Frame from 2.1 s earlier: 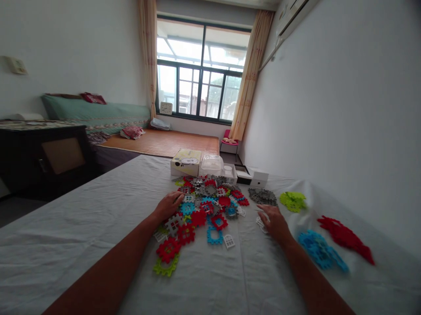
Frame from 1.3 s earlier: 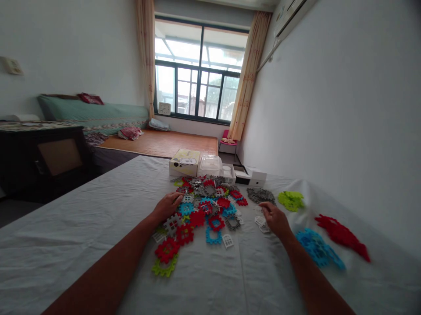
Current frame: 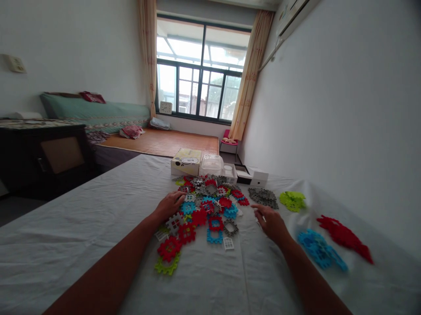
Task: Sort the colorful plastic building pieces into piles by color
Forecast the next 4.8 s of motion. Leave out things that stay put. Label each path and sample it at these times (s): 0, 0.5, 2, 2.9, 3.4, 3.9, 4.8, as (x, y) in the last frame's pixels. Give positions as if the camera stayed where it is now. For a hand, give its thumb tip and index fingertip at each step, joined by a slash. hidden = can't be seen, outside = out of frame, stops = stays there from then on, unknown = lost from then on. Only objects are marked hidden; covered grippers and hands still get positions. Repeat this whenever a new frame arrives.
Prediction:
gray toothed ring piece: (231, 228) (231, 228) (231, 228) (231, 228) (233, 244) (236, 252) (236, 252)
blue square frame piece: (231, 212) (231, 212) (231, 212) (231, 212) (227, 223) (229, 229) (229, 229)
white window piece: (228, 243) (228, 243) (228, 243) (263, 217) hidden hidden hidden
right hand: (256, 213)/(251, 209) (241, 221)/(240, 218) (260, 215)/(257, 211) (262, 211)/(261, 209) (234, 228)/(229, 224) (225, 218)/(223, 215) (218, 221)/(215, 214)

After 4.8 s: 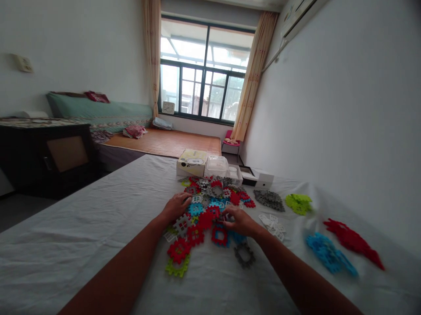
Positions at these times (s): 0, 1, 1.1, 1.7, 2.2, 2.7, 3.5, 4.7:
white window piece: (228, 217) (269, 215) hidden hidden hidden hidden hidden hidden
white window piece: hidden (238, 206) (238, 206) (238, 206) (238, 214) (240, 217) (239, 217) hidden
right hand: (226, 223)/(223, 216) (267, 209)/(266, 212) (263, 213)/(262, 214) (243, 212)/(241, 199) (239, 217)/(236, 212) (249, 219)/(245, 210) (241, 219)/(236, 216) (247, 213)/(242, 211)

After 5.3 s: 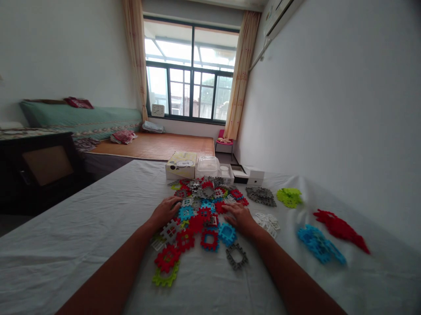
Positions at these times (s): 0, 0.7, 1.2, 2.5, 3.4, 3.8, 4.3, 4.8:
solid red square piece: (221, 208) (223, 219) stops
white window piece: hidden hidden hidden hidden (235, 212) (235, 212) (260, 210) hidden
right hand: (225, 217)/(221, 208) (230, 211)/(225, 210) (233, 217)/(235, 215) (226, 212)/(224, 204) (248, 204)/(243, 202) (246, 208)/(242, 205) (260, 206)/(257, 207) (230, 215)/(224, 210)

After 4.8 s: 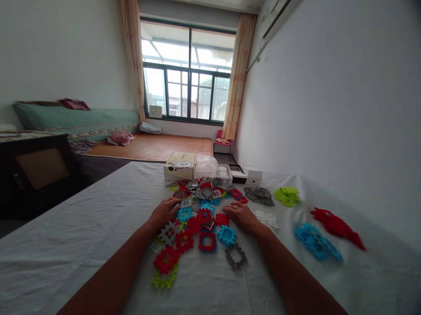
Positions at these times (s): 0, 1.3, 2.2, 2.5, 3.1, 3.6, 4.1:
white window piece: (210, 225) (209, 224) (213, 231) (213, 230) (221, 209) (239, 208) (256, 207)
right hand: (229, 215)/(222, 210) (208, 230)/(207, 221) (215, 237)/(211, 231) (218, 242)/(208, 228) (226, 212)/(221, 203) (217, 220)/(214, 215) (256, 206)/(252, 207)

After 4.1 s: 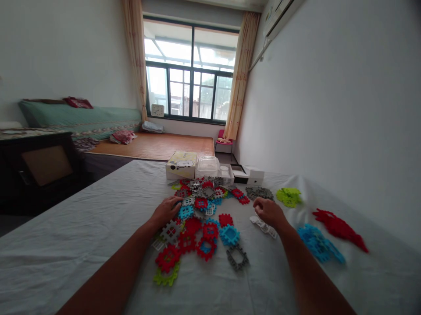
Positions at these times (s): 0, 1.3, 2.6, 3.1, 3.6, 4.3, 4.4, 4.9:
solid red square piece: (226, 220) (226, 220) (226, 220) (226, 220) (226, 220) (232, 222) (231, 223) (235, 221)
white window piece: (210, 210) (222, 214) (221, 216) (261, 210) hidden hidden hidden hidden
right hand: (257, 206)/(254, 207) (220, 220)/(220, 214) (219, 217)/(217, 218) (260, 205)/(258, 208) (254, 220)/(255, 216) (230, 225)/(226, 221) (230, 219)/(227, 215) (231, 225)/(230, 212)

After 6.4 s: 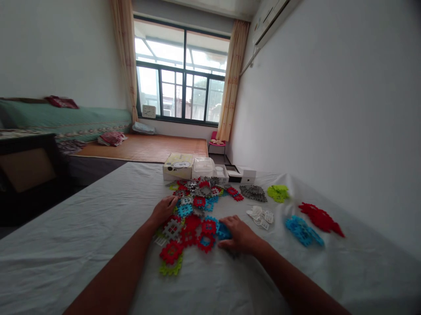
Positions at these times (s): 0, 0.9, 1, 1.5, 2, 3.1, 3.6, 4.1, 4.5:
blue square frame piece: (224, 232) (297, 224) (299, 226) hidden hidden hidden hidden hidden hidden
blue toothed square piece: hidden (224, 221) (224, 221) (224, 221) (251, 210) hidden hidden hidden hidden
blue toothed ring piece: (210, 220) (210, 220) (210, 220) (210, 220) (210, 220) (207, 219) (232, 213) hidden hidden
right hand: (220, 243)/(216, 222) (291, 226)/(294, 217) (300, 231)/(304, 221) (229, 226)/(227, 219) (247, 213)/(248, 208) (216, 232)/(204, 216) (236, 221)/(230, 207) unknown

